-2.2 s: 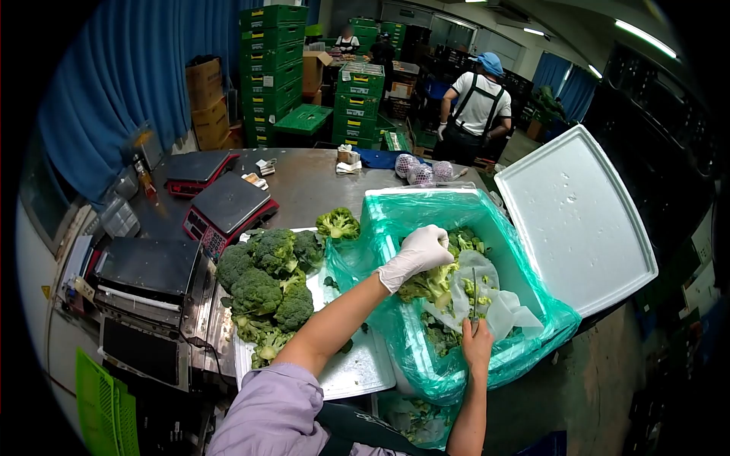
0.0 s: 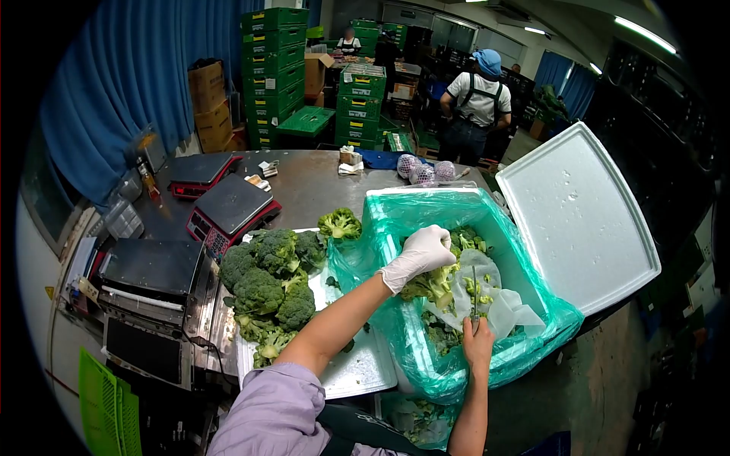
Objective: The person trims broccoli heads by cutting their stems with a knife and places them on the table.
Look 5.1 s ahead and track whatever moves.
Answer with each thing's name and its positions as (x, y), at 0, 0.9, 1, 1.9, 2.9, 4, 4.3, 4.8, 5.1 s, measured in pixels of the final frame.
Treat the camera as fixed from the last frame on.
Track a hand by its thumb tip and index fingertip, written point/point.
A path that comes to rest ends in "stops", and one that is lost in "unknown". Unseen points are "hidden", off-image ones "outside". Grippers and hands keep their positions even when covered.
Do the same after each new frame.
broccoli head: (430, 282) (430, 281) (430, 282) (430, 281) (429, 282) (430, 282) (428, 279) (386, 254) (381, 244)
left hand: (448, 260)/(440, 253) (447, 260)/(440, 252) (447, 259)/(440, 252) (447, 259)/(438, 252) (446, 259)/(438, 252) (446, 259)/(437, 252) (437, 254)/(434, 246) (354, 242)/(358, 227) (344, 230)/(357, 217)

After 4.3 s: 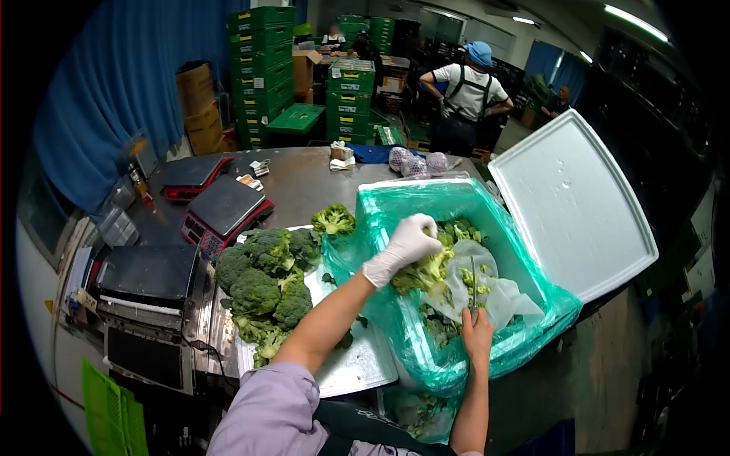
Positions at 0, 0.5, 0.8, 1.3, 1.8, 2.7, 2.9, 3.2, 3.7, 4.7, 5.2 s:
curved knife: (473, 292) (473, 289) (473, 290) (474, 290) (471, 290) (445, 297) (434, 295) (427, 289) (434, 293) (436, 285) (445, 297)
broccoli head: (423, 271) (380, 248) (375, 239) (359, 231) (351, 227) (394, 255) (397, 260) (392, 266) (400, 272) (415, 267) (411, 250)
left hand: (432, 246)/(428, 238) (347, 237)/(351, 222) (337, 226)/(349, 212) (329, 233)/(342, 228) (322, 233)/(334, 232) (369, 257)/(368, 262) (373, 264)/(371, 261) (384, 274)/(366, 233) (398, 277)/(393, 241) (417, 278)/(417, 254) (411, 267)/(410, 245)
right hand: (465, 311)/(473, 319) (464, 310)/(471, 316) (465, 310)/(472, 318) (464, 310)/(472, 316) (464, 310)/(472, 316) (439, 313)/(451, 315) (430, 313)/(443, 317) (428, 313)/(439, 318) (433, 316)/(445, 320) (438, 313)/(445, 314) (441, 319)/(453, 320)

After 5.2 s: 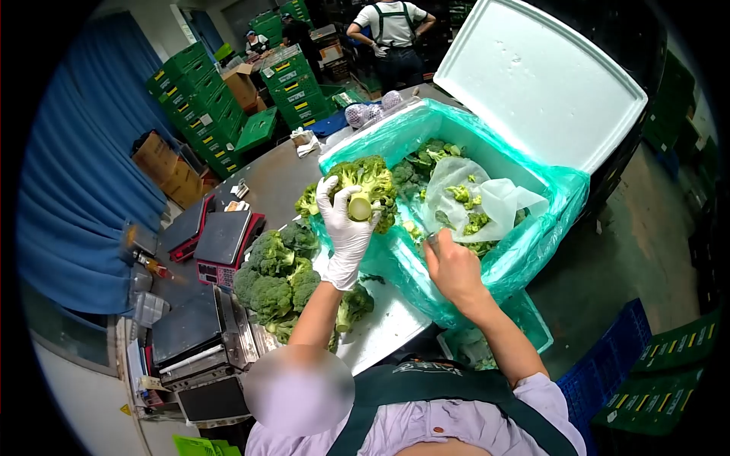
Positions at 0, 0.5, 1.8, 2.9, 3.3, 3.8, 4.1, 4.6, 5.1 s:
curved knife: (420, 225) (462, 212) (406, 229) (460, 228) (466, 224) (463, 219) (464, 219) (463, 217) (492, 210)
broccoli head: (364, 195) (371, 193) (382, 192) (366, 193) (336, 198) (306, 225) (300, 233) (313, 246) (324, 253)
left hand: (375, 210)/(357, 190) (382, 215)/(374, 196) (353, 199)/(352, 184) (329, 201)/(338, 184) (316, 202)/(343, 185) (300, 233)/(324, 218) (284, 239)/(307, 226) (314, 238)/(301, 232) (339, 176)/(336, 173)
right hand: (425, 248)/(439, 244) (460, 231)/(472, 232) (427, 260)/(442, 260) (455, 250)/(468, 250) (463, 248)/(475, 250) (462, 248)/(473, 250) (462, 248)/(473, 252) (462, 247)/(474, 252) (478, 240)/(484, 251)

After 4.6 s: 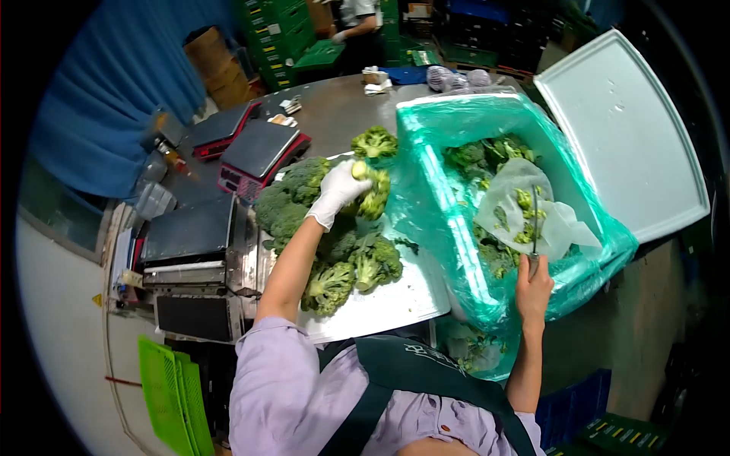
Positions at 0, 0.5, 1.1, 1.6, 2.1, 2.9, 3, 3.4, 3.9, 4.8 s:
curved knife: (535, 229) (562, 235) (568, 241) (568, 237) (560, 232) (512, 212) (503, 213) (493, 212) (483, 228) (541, 228)
broccoli head: (467, 158) (467, 158) (493, 152) (490, 154) (526, 105) (470, 167) (463, 173) (458, 177) stops
left hand: (371, 184)/(357, 172) (424, 131)/(420, 127) (480, 151)/(483, 148) (476, 158)/(487, 138) (516, 124)/(519, 90) (478, 147)/(461, 149) (474, 156)/(459, 159) (472, 163)/(451, 168) (467, 169)/(453, 173) (469, 175)/(439, 151)
right hand: (524, 257)/(530, 267) (539, 257)/(539, 269) (545, 258)/(541, 266) (545, 257)/(541, 267) (541, 255)/(540, 265) (502, 228)/(515, 234) (495, 229)/(509, 233) (491, 228)/(503, 234) (484, 245)/(486, 258) (533, 244)/(542, 249)

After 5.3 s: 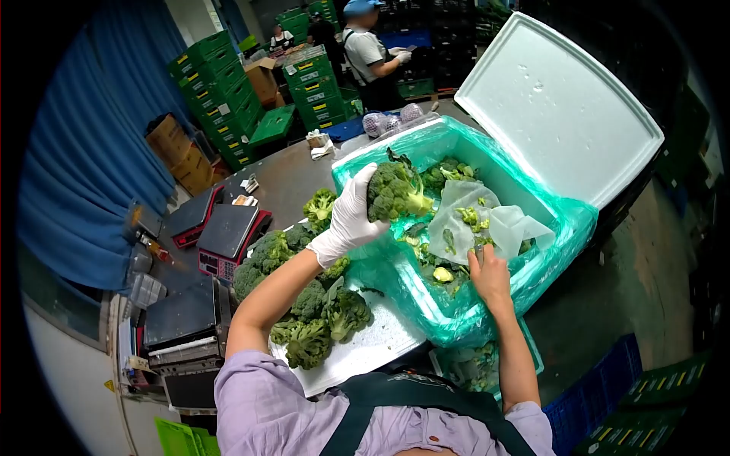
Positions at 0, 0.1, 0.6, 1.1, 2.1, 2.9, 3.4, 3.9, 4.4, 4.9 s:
curved knife: (477, 238) (476, 237) (474, 239) (472, 238) (475, 242) (509, 223) (515, 233) (512, 226) (507, 225) (506, 221)
broccoli head: (396, 192) (390, 190) (345, 194) (343, 197) (295, 255) (305, 238) stops
left hand: (384, 215)/(375, 166) (375, 202)/(363, 165) (315, 193)/(344, 193) (308, 198)/(346, 197) (312, 243)/(299, 224) (433, 171)/(434, 171) (450, 170)/(448, 165) (439, 172)/(444, 163) (423, 187)/(446, 165) (430, 176)/(436, 147)
right hand: (469, 254)/(483, 256) (469, 255)/(482, 257) (468, 256)/(481, 255) (468, 256)/(480, 255) (470, 257)/(480, 257) (490, 251)/(495, 259) (487, 264)/(496, 265) (488, 251)/(494, 258) (486, 251)/(495, 260) (488, 245)/(494, 256)

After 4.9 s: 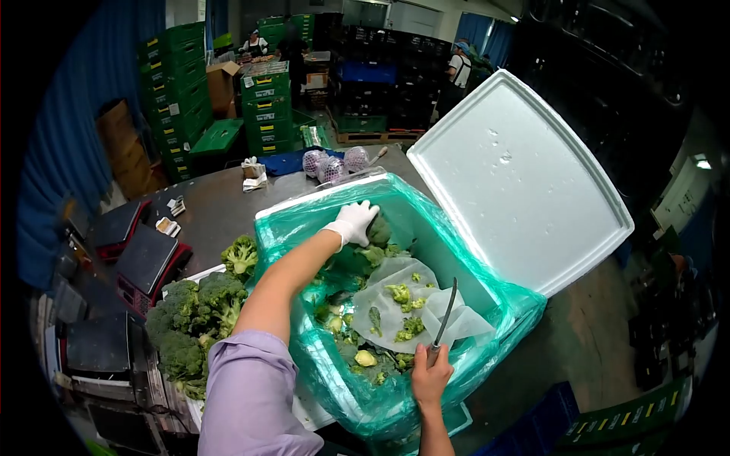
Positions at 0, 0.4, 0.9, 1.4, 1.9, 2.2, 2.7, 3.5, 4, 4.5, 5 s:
curved knife: (445, 319) (442, 322) (421, 323) (332, 319) (324, 319) (324, 316) (374, 327) (329, 320) (341, 341) (408, 322) (383, 358)
broccoli head: (372, 234) (376, 245) (282, 288) (275, 300) (279, 304) (272, 303) (265, 290) (290, 314) (282, 304) (293, 309) (268, 289)
left hand: (364, 244)/(376, 211) (374, 246)/(364, 209) (275, 274)/(261, 256) (267, 297)/(254, 260) (269, 307)/(262, 267) (259, 308)/(250, 269) (235, 294)/(248, 240) (275, 331)/(262, 282) (256, 306)/(274, 254) (268, 311)/(281, 258) (216, 274)/(258, 253)
right hand: (420, 344)/(426, 355) (421, 345)/(426, 357) (408, 351)/(419, 355) (331, 352)/(345, 349) (325, 339)/(331, 362) (331, 337)/(336, 359) (373, 371)/(386, 367) (334, 334)/(345, 329) (365, 373)/(379, 370) (400, 341)/(409, 337) (382, 376)/(396, 370)

